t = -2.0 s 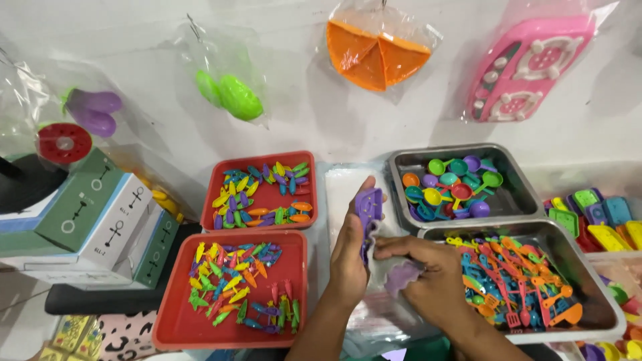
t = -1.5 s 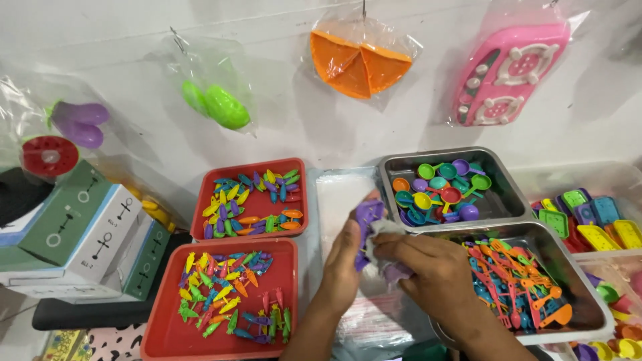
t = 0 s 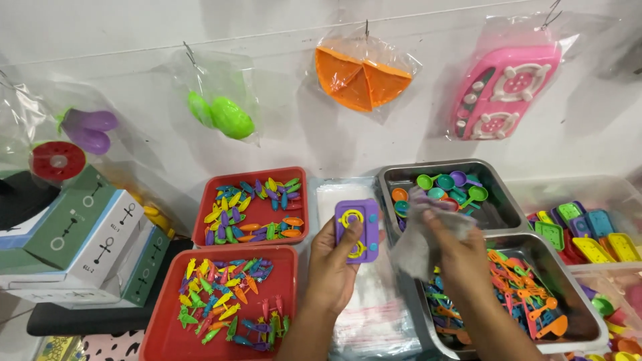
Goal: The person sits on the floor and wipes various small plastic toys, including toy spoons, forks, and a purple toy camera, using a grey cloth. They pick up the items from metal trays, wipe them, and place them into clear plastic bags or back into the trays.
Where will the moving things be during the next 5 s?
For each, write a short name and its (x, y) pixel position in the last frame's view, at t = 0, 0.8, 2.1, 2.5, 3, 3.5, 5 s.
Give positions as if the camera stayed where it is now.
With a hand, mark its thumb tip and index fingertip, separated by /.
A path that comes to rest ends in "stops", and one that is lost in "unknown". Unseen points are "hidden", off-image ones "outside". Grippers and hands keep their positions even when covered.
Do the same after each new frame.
purple toy stove with yellow burners: (356, 231) (377, 250) (337, 232) (345, 234) (361, 241) (386, 242) (352, 231)
grey wiping cloth: (426, 236) (393, 248) (366, 269) (382, 270) (389, 260) (400, 244) (368, 261)
left hand: (357, 226)/(362, 213) (363, 235)/(389, 223) (310, 229)/(324, 199) (318, 229)/(336, 198) (341, 239)/(362, 208) (376, 237)/(392, 213) (317, 243)/(360, 202)
right hand: (431, 218)/(426, 210) (384, 252)/(383, 227) (369, 285)/(357, 257) (379, 278)/(367, 253) (383, 272)/(372, 240) (401, 256)/(389, 224) (368, 268)/(356, 238)

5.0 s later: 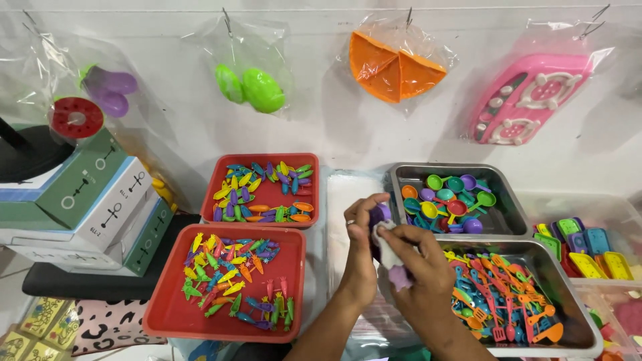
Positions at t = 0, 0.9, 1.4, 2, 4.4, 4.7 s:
purple toy stove with yellow burners: (379, 223) (362, 217) (360, 216) (353, 219) (344, 233) (344, 233)
grey wiping cloth: (390, 254) (385, 256) (384, 259) (418, 267) (347, 209) (376, 219)
left hand: (346, 230)/(387, 194) (350, 211)/(367, 184) (344, 209)/(365, 183) (368, 206)/(363, 185) (343, 211)/(338, 196) (368, 217)/(373, 218)
right hand: (389, 261)/(381, 230) (388, 279)/(368, 245) (383, 287)/(365, 243) (427, 268)/(402, 241) (622, 358)/(640, 359) (631, 291)/outside

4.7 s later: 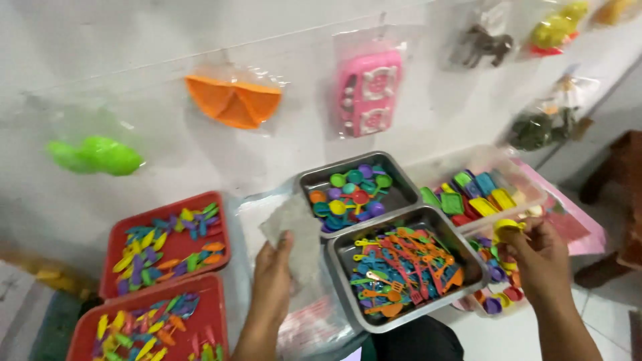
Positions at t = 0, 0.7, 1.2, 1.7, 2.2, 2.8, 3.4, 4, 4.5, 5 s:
grey wiping cloth: (294, 237) (278, 227) (312, 240) (299, 245) (289, 264) (297, 247) (298, 247) (292, 251) (291, 239) (293, 239)
small yellow toy pot: (508, 230) (300, 229) (331, 238) (305, 247) (297, 267) (299, 236) (301, 240) (302, 244) (298, 244) (308, 240)
left hand: (284, 238)/(294, 236) (288, 254)/(294, 236) (311, 274)/(326, 252) (310, 272)/(308, 257) (290, 256)/(305, 265) (293, 254)/(303, 254) (299, 263)/(298, 230) (287, 259)/(287, 252) (286, 254)/(289, 236) (293, 257)/(287, 235)
right hand: (510, 237)/(518, 232) (304, 230)/(304, 221) (336, 239)/(333, 229) (312, 247)/(310, 242) (297, 268)/(290, 259) (308, 252)/(298, 228) (313, 244)/(308, 236) (312, 249)/(302, 235) (304, 261)/(293, 237) (314, 248)/(303, 231)

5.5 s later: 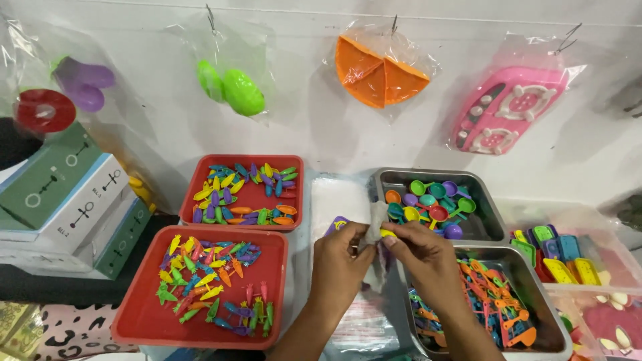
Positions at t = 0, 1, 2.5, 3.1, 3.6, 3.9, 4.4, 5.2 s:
grey wiping cloth: (375, 233) (381, 233) (367, 255) (359, 225) (368, 225) (331, 227) (369, 246) (329, 216)
small yellow toy pot: (386, 235) (393, 246) (374, 249) (381, 221) (392, 229) (363, 274) (364, 267) (367, 255)
left hand: (373, 250)/(371, 237) (376, 246)/(373, 219) (370, 249)/(377, 241) (371, 234)/(367, 219) (362, 242)/(367, 221) (314, 211)/(319, 203) (363, 266)/(360, 234) (321, 218)/(326, 208)
right hand: (388, 243)/(380, 228) (396, 254)/(382, 242) (378, 272)/(375, 238) (388, 246)/(392, 231) (401, 233)/(401, 219) (369, 266)/(368, 262) (384, 248)/(380, 241) (478, 235)/(476, 271)

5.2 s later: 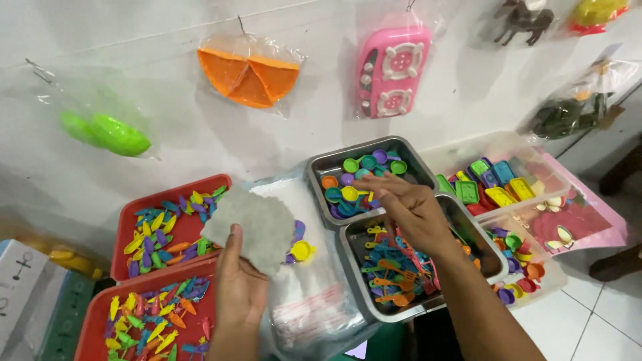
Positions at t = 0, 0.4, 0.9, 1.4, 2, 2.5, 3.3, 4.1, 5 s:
grey wiping cloth: (251, 229) (238, 225) (249, 227) (259, 228) (287, 241) (284, 241) (297, 243) (279, 240) (235, 241)
teal toy frying pan: (368, 161) (368, 161) (368, 161) (363, 162) (306, 229) (294, 229) hidden (293, 228) (314, 268)
left hand: (240, 235)/(248, 221) (236, 233)/(236, 224) (247, 234)/(253, 226) (248, 231)/(265, 231) (262, 248)/(288, 232) (292, 246)/(295, 238) (292, 252)/(291, 252) (279, 245)/(291, 249) (221, 245)/(229, 229)
right hand: (387, 201)/(394, 236) (422, 168)/(414, 167) (385, 173)/(387, 164) (377, 172)/(369, 168) (317, 242)/(315, 236) (310, 255)/(307, 254) (328, 254)/(322, 254) (312, 248)/(313, 239) (318, 262)/(311, 253)

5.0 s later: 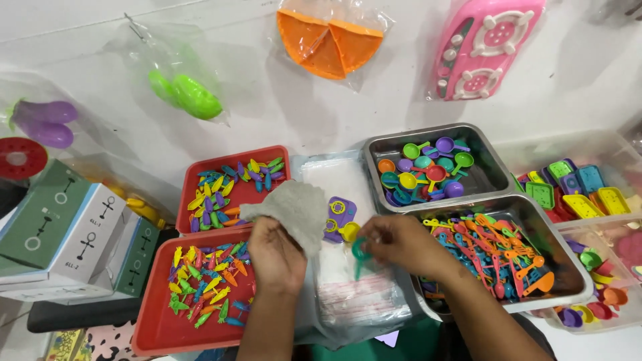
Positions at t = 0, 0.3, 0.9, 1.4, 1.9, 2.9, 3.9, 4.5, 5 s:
grey wiping cloth: (291, 213) (282, 213) (272, 212) (303, 206) (325, 207) (356, 220) (373, 237) (377, 245) (373, 235)
teal toy frying pan: (361, 251) (345, 180) stops
bunch of pink-red toy utensils: hidden hidden hidden hidden hidden (396, 236) (396, 220) (403, 235) (401, 222)
left hand: (277, 214)/(285, 200) (274, 197)/(281, 190) (272, 196)/(270, 190) (301, 203)/(300, 190) (330, 202)/(327, 198) (362, 219)/(369, 215) (372, 244)/(381, 228) (380, 243)/(381, 229) (370, 237)/(375, 224)
right hand: (370, 246)/(363, 236) (372, 242)/(372, 226) (320, 245)/(325, 233) (472, 233)/(485, 227) (473, 249)/(485, 245) (415, 249)/(410, 225) (388, 220)/(385, 202) (387, 230)/(377, 217) (390, 229)/(380, 215)

